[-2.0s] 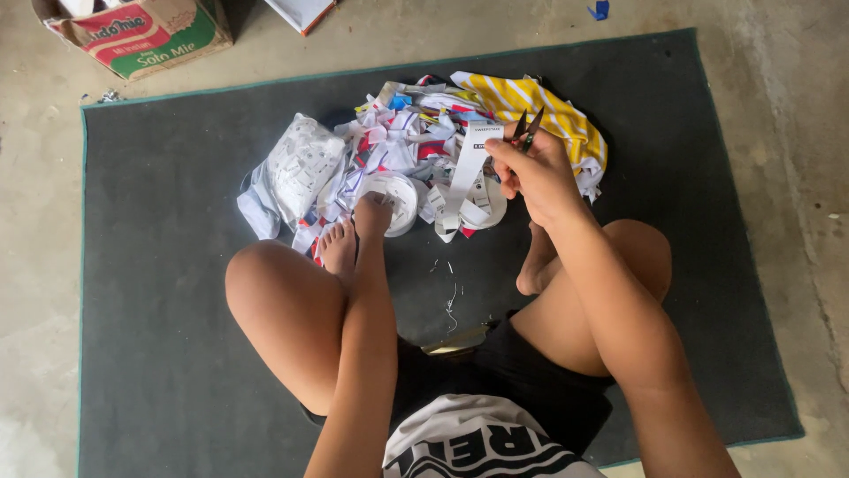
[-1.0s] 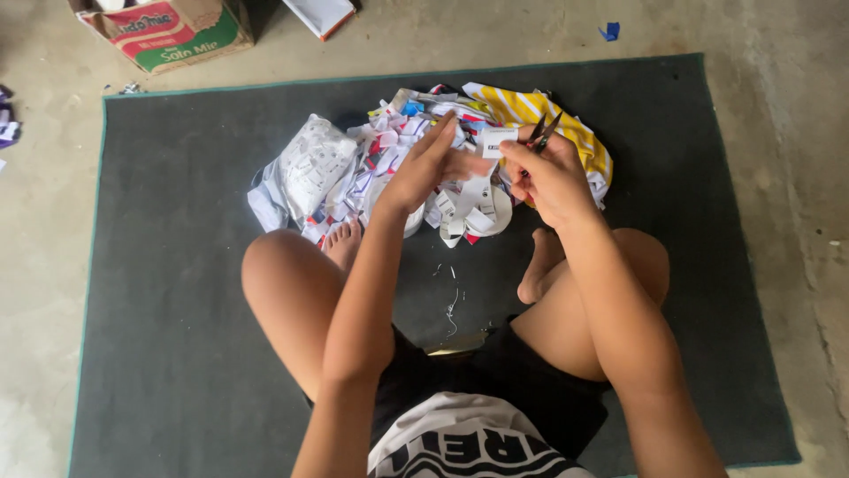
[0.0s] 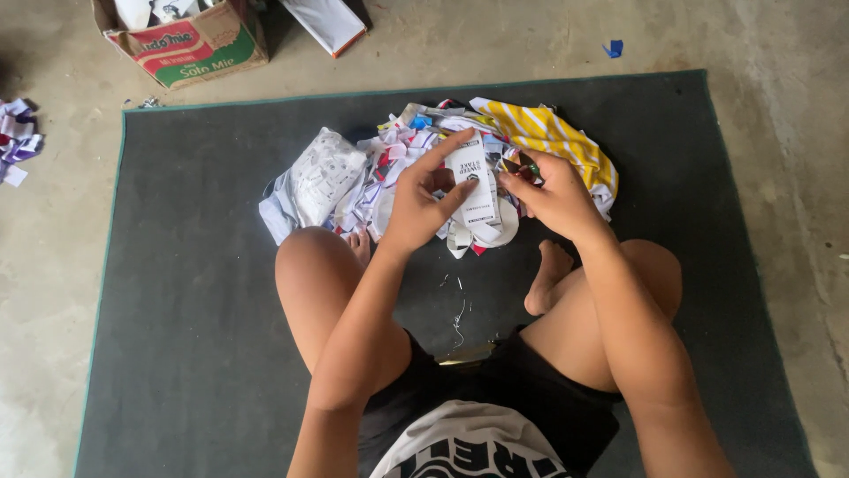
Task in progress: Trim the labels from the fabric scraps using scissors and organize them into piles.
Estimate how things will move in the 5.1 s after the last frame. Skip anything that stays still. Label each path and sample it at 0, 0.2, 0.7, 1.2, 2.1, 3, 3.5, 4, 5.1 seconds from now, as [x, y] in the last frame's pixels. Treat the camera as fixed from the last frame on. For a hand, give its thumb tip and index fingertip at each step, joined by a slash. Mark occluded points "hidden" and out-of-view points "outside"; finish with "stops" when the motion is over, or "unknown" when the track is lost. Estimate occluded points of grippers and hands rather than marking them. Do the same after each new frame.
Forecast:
long white printed label ribbon: [472, 175] [478, 179] [487, 185] [488, 186] [492, 166] [494, 164] [494, 165] [495, 163] [490, 158]
left hand: [472, 184]/[468, 131] [480, 184]/[481, 144] [494, 194]/[496, 152] [493, 194]/[496, 153] [496, 197]/[499, 155] [496, 198]/[497, 156] [494, 198]/[497, 156] [497, 199]/[498, 156] [487, 192]/[484, 145]
right hand: [501, 173]/[509, 181] [513, 168]/[521, 168] [515, 173]/[525, 172] [513, 179]/[520, 176] [510, 180]/[516, 176] [512, 178]/[518, 176] [513, 179]/[517, 176] [514, 178]/[516, 178] [508, 164]/[524, 170]

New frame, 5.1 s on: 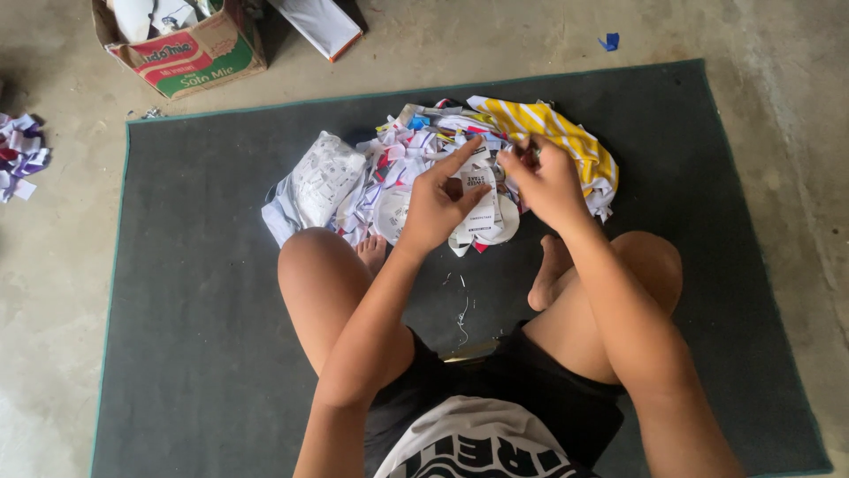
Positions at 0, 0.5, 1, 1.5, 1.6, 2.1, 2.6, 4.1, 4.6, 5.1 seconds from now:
small black thread snips: [523, 155] [520, 143] [543, 139] [540, 142] [540, 142] [548, 138] [515, 156] [511, 173] stops
long white printed label ribbon: [483, 154] [474, 168] [492, 168] [479, 164] [480, 162] [484, 166] [473, 160] [487, 173] [489, 170] [489, 165]
white printed clothing label: [480, 202] [449, 195] [423, 210] [406, 220] [406, 220] [406, 220] hidden hidden hidden hidden
left hand: [481, 188]/[476, 141] [451, 185]/[438, 146] [384, 218]/[383, 214] [398, 207]/[385, 204] [391, 206]/[381, 205] [401, 195]/[379, 196] [464, 144]/[449, 106] [490, 188]/[488, 150] stops
right hand: [502, 159]/[518, 165] [489, 148]/[498, 157] [505, 145]/[511, 150] [499, 144]/[506, 148] [499, 143]/[505, 146] [506, 138]/[513, 143] [485, 169]/[495, 174] [512, 173]/[518, 172] stops

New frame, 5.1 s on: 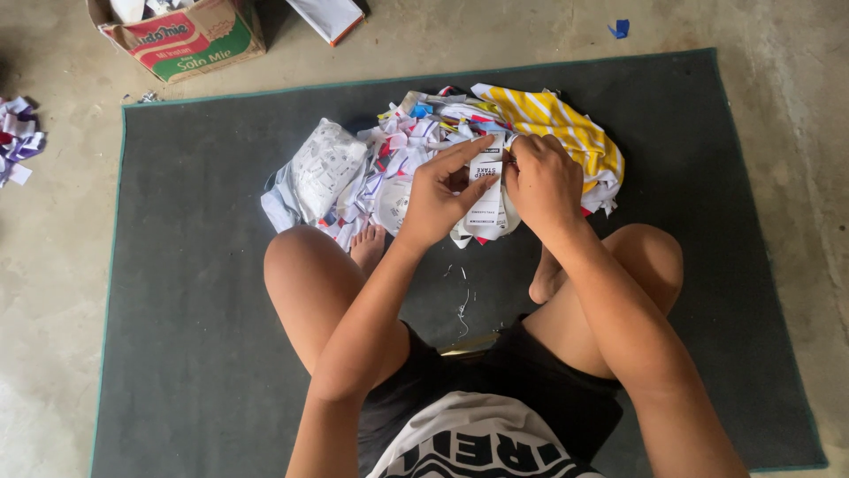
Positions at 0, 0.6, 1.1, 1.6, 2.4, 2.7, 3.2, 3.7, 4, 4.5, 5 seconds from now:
small black thread snips: [509, 159] [509, 159] [509, 159] [509, 161] [509, 162] [543, 148] [561, 130] [572, 141] [570, 149] [568, 155] [576, 160]
long white printed label ribbon: [488, 151] [489, 150] [491, 149] [492, 150] [493, 150] [487, 145] [497, 159] [509, 154] [503, 155] [503, 163] [512, 171]
white printed clothing label: [486, 195] [486, 197] [487, 198] [486, 199] [488, 202] [482, 198] [446, 177] [400, 210] stops
left hand: [491, 178]/[489, 139] [491, 179]/[490, 139] [492, 180]/[490, 139] [493, 182]/[491, 141] [496, 184]/[494, 141] [491, 180]/[487, 134] [446, 155]/[418, 115] [391, 206]/[387, 202] [390, 207]/[374, 200] [412, 233]/[413, 231] [412, 230]/[417, 226]
right hand: [513, 165]/[517, 162] [512, 166]/[518, 163] [514, 165]/[516, 162] [514, 167]/[516, 164] [515, 163]/[515, 155] [516, 140]/[530, 147] [515, 133]/[522, 140] [525, 138]/[532, 149] [523, 144]/[527, 156] [522, 155]/[523, 161] [528, 160]/[529, 167]

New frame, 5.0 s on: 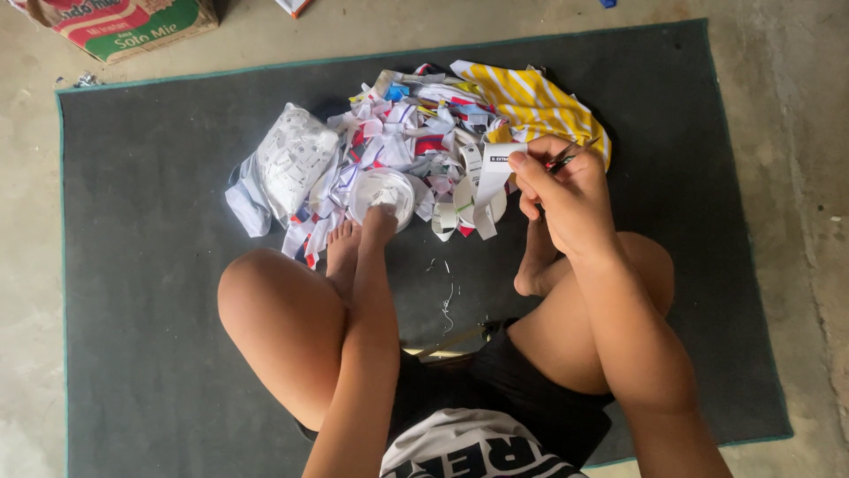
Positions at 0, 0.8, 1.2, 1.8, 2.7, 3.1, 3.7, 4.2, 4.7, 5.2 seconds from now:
small black thread snips: [565, 158] [565, 168] [581, 174] [581, 157] [484, 163] [519, 128] [496, 132] stops
long white printed label ribbon: [496, 169] [500, 166] [507, 176] [503, 162] [439, 132] [446, 130] [468, 128] [469, 125] stops
left hand: [393, 216]/[398, 211] [391, 215]/[402, 206] [388, 208]/[387, 207] [392, 202]/[394, 186] [445, 117]/[436, 71] [449, 135]/[450, 86] [473, 156]/[478, 103] stops
right hand: [514, 157]/[515, 164] [513, 164]/[515, 174] [521, 174]/[522, 183] [518, 161]/[519, 167] [457, 171]/[466, 172] [494, 127]/[508, 130] [498, 131]/[504, 137] stops

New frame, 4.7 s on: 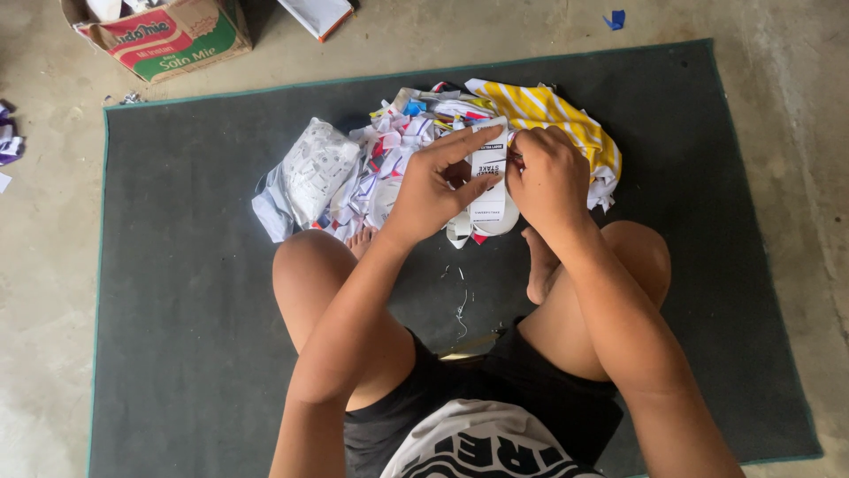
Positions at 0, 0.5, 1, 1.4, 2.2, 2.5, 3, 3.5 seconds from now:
small black thread snips: [513, 158] [514, 159] [514, 159] [513, 157] [513, 157] [513, 158] [518, 155] [548, 125]
right hand: [514, 155]/[517, 158] [515, 158]/[517, 157] [514, 157]/[517, 155] [516, 160]/[519, 157] [518, 159]/[521, 160] [518, 163]/[518, 160] [514, 153]/[526, 155] [503, 139]/[511, 145]

